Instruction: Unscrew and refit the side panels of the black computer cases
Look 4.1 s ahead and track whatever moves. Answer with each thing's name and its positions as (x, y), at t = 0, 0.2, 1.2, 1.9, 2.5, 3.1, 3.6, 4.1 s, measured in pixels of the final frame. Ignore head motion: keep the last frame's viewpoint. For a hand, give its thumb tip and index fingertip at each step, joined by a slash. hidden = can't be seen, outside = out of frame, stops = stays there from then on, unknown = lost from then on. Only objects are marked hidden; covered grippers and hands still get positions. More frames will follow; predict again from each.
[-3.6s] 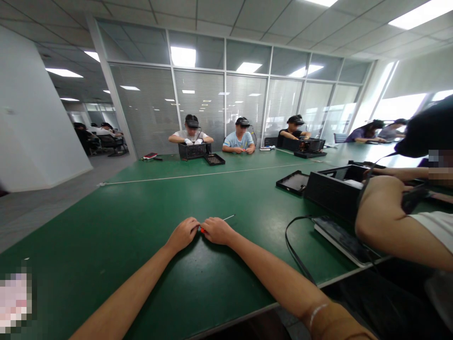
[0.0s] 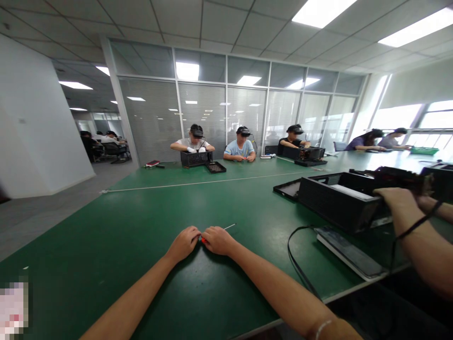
orange-handled screwdriver: (213, 235) (213, 234) (208, 266) (276, 309) (321, 261) (244, 247) (258, 208) (222, 271)
black computer case with teal fan: (343, 201) (343, 201) (343, 201) (260, 199) (226, 216) (184, 235) (145, 229) (143, 223)
plain black case panel: (287, 189) (287, 189) (287, 189) (287, 189) (287, 189) (287, 189) (233, 198) (227, 236)
small black hand tool: (196, 237) (196, 236) (198, 220) hidden hidden hidden hidden hidden
left hand: (198, 236)/(202, 238) (198, 236)/(202, 238) (205, 218)/(207, 216) (261, 192)/(262, 192) (196, 191)/(196, 190) (151, 218)/(154, 219) (125, 229)/(127, 224) (120, 217)/(124, 210)
right hand: (204, 242)/(205, 239) (204, 242)/(205, 239) (193, 285)/(198, 272) (259, 335)/(262, 317) (293, 256)/(293, 251) (222, 252)/(231, 219) (245, 211)/(249, 207) (199, 296)/(211, 281)

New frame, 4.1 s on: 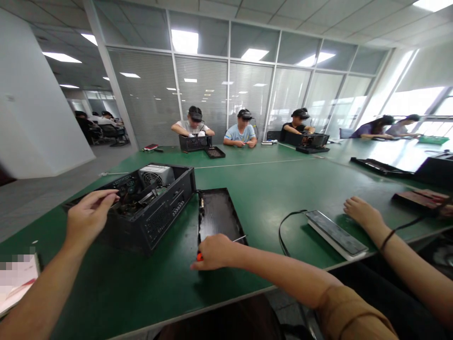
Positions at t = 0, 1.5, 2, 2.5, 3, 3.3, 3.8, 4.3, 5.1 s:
orange-handled screwdriver: (214, 249) (211, 173) (207, 177) (206, 174) (206, 175) (206, 174) (206, 174) (206, 176) (222, 240)
plain black case panel: (219, 219) (197, 239) (197, 239) (197, 239) (197, 239) (197, 239) (197, 239) (197, 239) (193, 233)
left hand: (113, 198)/(117, 192) (206, 194)/(206, 194) (205, 195)/(206, 195) (205, 195)/(206, 195) (205, 195)/(206, 195) (205, 195)/(206, 195) (205, 195)/(206, 195) (205, 195)/(206, 195) (156, 222)/(157, 218)
right hand: (193, 270)/(204, 258) (209, 171)/(210, 171) (203, 177)/(205, 173) (202, 170)/(205, 171) (202, 173)/(205, 171) (202, 173)/(203, 174) (201, 173)/(204, 174) (201, 173)/(204, 173) (211, 252)/(211, 249)

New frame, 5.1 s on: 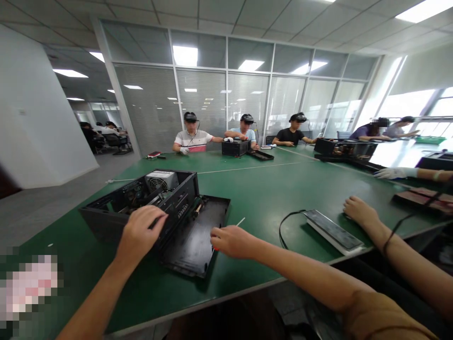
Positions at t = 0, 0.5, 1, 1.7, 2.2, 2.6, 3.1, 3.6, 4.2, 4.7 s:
orange-handled screwdriver: (225, 237) (220, 252) (218, 208) (218, 200) (217, 222) (216, 222) (217, 221) (216, 223) (216, 227) (219, 226)
black computer case with teal fan: (143, 208) (145, 205) (166, 178) (176, 167) (179, 165) (185, 161) (195, 150) stops
plain black case panel: (197, 234) (198, 226) (203, 193) (205, 172) stops
small black hand tool: (154, 223) hidden hidden hidden hidden hidden hidden (198, 217) (197, 223) (200, 225)
left hand: (166, 220)/(167, 216) (126, 204)/(122, 202) (156, 176)/(154, 175) (174, 174)/(174, 175) (184, 177)/(184, 176) (187, 171)/(186, 171) (199, 181)/(198, 181) (203, 217)/(202, 219) (202, 223)/(204, 223) (204, 226)/(206, 226)
right hand: (215, 247)/(215, 245) (201, 271)/(208, 258) (205, 209)/(209, 204) (209, 197)/(210, 197) (205, 223)/(208, 221) (204, 225)/(208, 221) (204, 222)/(208, 219) (206, 225)/(206, 224) (204, 230)/(205, 226) (208, 227)/(209, 225)

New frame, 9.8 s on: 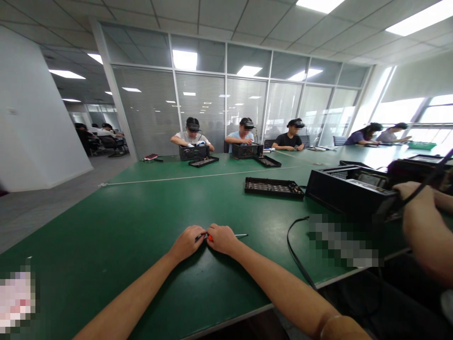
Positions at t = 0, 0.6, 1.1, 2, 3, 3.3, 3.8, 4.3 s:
orange-handled screwdriver: (222, 237) (222, 237) (222, 237) (320, 281) (234, 201) (210, 192) (213, 204) (248, 223)
black computer case with vented side: (350, 193) (350, 193) (350, 193) (242, 195) (141, 229) (137, 226) (130, 216) (126, 214)
perforated black case panel: (274, 188) (274, 188) (274, 188) (274, 188) (274, 188) (191, 180) (223, 190) (228, 209)
left hand: (204, 236)/(208, 235) (204, 237)/(208, 235) (203, 232)/(206, 232) (245, 185)/(246, 182) (133, 251)/(138, 248) (96, 235)/(104, 231) (62, 209)/(64, 202) (151, 205)/(156, 204)

